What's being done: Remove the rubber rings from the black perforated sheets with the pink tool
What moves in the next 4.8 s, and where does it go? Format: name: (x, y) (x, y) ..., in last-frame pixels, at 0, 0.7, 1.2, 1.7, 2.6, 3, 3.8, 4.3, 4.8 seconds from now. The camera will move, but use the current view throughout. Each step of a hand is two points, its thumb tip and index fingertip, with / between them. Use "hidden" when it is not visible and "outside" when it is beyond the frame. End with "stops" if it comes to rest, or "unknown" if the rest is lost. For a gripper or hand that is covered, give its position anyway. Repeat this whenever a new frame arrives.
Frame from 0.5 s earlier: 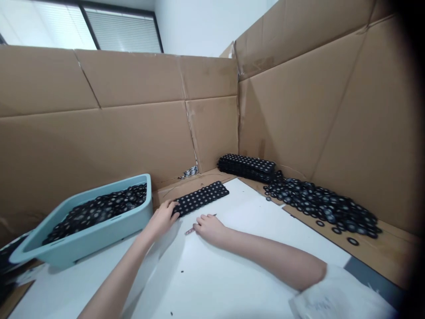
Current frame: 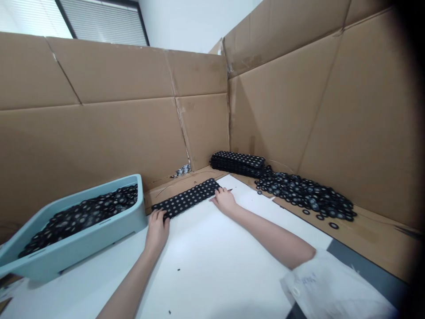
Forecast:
black perforated rubber sheet: (186, 198) (190, 204) (169, 274) (153, 298) (143, 289) (143, 286) (145, 287) (154, 287) (147, 287)
slim pink tool: (220, 194) (225, 192) (224, 195) (226, 194) (211, 203) (194, 216) (182, 221) (196, 211) (182, 220)
left hand: (166, 217)/(168, 212) (178, 225)/(184, 222) outside/(134, 305) (157, 258)/(155, 252) (174, 243)/(178, 238) (175, 241)/(178, 235) (178, 249)/(176, 234) (175, 243)/(177, 239) (176, 242)/(175, 240)
right hand: (211, 199)/(216, 195) (215, 195)/(219, 190) (203, 212)/(206, 207) (210, 206)/(213, 202) (206, 207)/(208, 205) (189, 239)/(195, 236) (185, 252)/(188, 254) (191, 232)/(196, 230) (185, 251)/(188, 253)

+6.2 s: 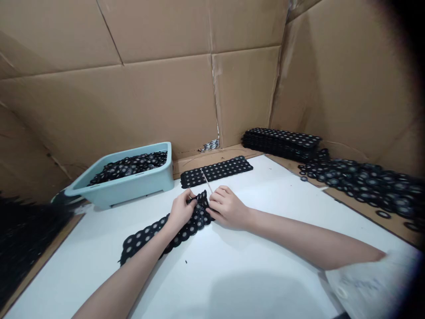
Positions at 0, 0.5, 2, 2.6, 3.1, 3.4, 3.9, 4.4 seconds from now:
black perforated rubber sheet: (169, 229) (177, 229) (177, 229) (172, 233) (178, 234) (177, 236) (171, 248) (176, 238)
slim pink tool: (208, 183) (219, 181) (218, 181) (209, 185) (219, 180) (218, 180) (206, 187) (220, 180)
left hand: (195, 200)/(194, 201) (195, 198)/(196, 199) (199, 204)/(198, 205) (201, 206)/(199, 205) (202, 217)/(199, 213) (202, 218)/(201, 217) (201, 215)/(201, 215) (201, 221)/(203, 217)
right hand: (208, 210)/(212, 212) (214, 199)/(219, 200) (215, 199)/(219, 202) (211, 213)/(215, 215) (216, 198)/(220, 201) (215, 198)/(220, 200) (209, 216)/(214, 218) (215, 196)/(221, 198)

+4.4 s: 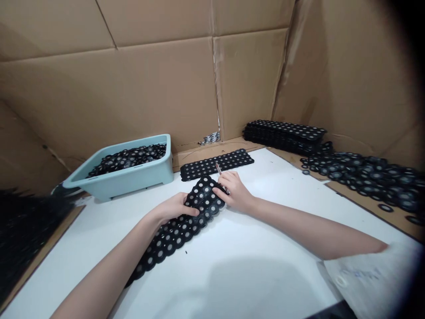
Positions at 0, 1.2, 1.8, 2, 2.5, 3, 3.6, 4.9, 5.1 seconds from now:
black perforated rubber sheet: (176, 230) (184, 231) (192, 234) (191, 234) (196, 238) (193, 237) (195, 237) (209, 243) (210, 246)
slim pink tool: (220, 173) (220, 196) (220, 194) (220, 194) (219, 195) (220, 192) (221, 192) (224, 167) (222, 175)
left hand: (201, 213)/(202, 210) (201, 193)/(197, 191) (203, 196)/(199, 193) (202, 196)/(198, 191) (203, 200)/(198, 197) (199, 195)/(197, 192) (203, 196)/(201, 196) (191, 195)/(190, 190) (186, 202)/(187, 187)
right hand: (215, 189)/(221, 191) (207, 202)/(208, 203) (209, 197)/(209, 200) (208, 198)/(211, 202) (210, 196)/(210, 203) (209, 195)/(205, 197) (210, 196)/(207, 195) (229, 164)/(234, 161) (227, 165)/(230, 164)

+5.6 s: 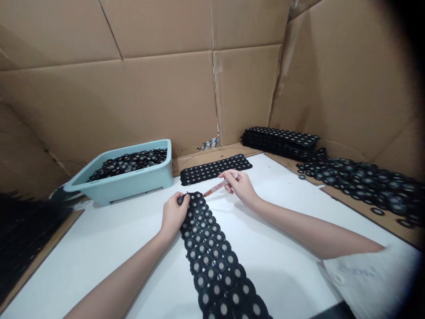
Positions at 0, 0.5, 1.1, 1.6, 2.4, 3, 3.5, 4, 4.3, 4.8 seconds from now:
slim pink tool: (218, 186) (211, 197) (199, 172) (200, 172) (199, 171) (200, 167) (202, 173) (205, 196) (209, 197) (205, 208)
left hand: (189, 196)/(190, 201) (189, 205)/(194, 201) (184, 206)/(191, 205) (185, 206)/(191, 206) (186, 207)/(191, 206) (186, 207)/(191, 207) (179, 200)/(182, 204) (179, 200)/(184, 205) (180, 201)/(182, 206) (182, 203)/(183, 206)
right hand: (225, 172)/(221, 179) (210, 191)/(210, 201) (195, 183)/(198, 176) (198, 179)/(199, 178) (197, 179)/(200, 177) (197, 177)/(199, 175) (198, 170)/(197, 176) (197, 191)/(200, 199) (200, 192)/(192, 196) (191, 200)/(188, 206)

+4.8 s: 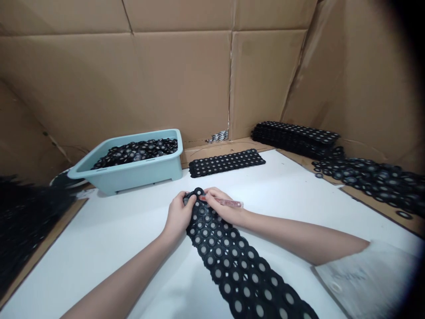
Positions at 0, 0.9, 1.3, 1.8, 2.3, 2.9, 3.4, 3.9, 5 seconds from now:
black perforated rubber sheet: (231, 256) (237, 259) (237, 259) (237, 252) (239, 250) (242, 254) (242, 256) (244, 251) (240, 252)
slim pink tool: (222, 202) (217, 205) (211, 209) (217, 201) (224, 199) (214, 215) (202, 212) (334, 156) (232, 196)
left hand: (196, 196)/(195, 199) (194, 196)/(195, 197) (193, 197)/(195, 202) (195, 199)/(198, 194) (199, 193)/(200, 198) (202, 203)/(205, 193) (205, 205)/(206, 195) (204, 202)/(203, 197) (190, 198)/(197, 196)
right hand: (206, 193)/(203, 199) (203, 198)/(209, 205) (199, 203)/(201, 205) (205, 195)/(208, 200) (213, 192)/(208, 190) (206, 204)/(202, 200) (207, 205)/(199, 198) (343, 159)/(338, 158) (214, 190)/(214, 192)

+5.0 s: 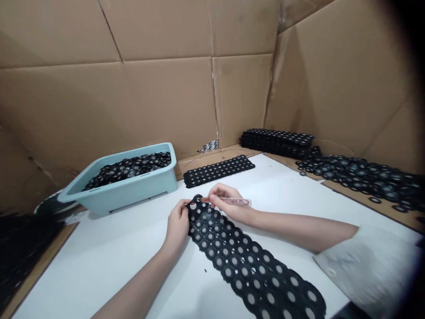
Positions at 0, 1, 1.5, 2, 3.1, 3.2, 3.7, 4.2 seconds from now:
black perforated rubber sheet: (242, 257) (241, 256) (244, 257) (245, 259) (257, 262) (256, 260) (262, 264) (213, 205)
slim pink tool: (227, 201) (231, 205) (231, 209) (227, 209) (218, 230) (217, 229) (309, 134) hidden
left hand: (188, 208)/(195, 206) (193, 201)/(195, 209) (199, 206)/(198, 209) unknown
right hand: (210, 197)/(211, 200) (213, 201)/(215, 213) (212, 201)/(215, 213) (211, 202)/(215, 212) (214, 214)/(205, 213) (213, 214)/(210, 217) (299, 135)/(292, 140) unknown

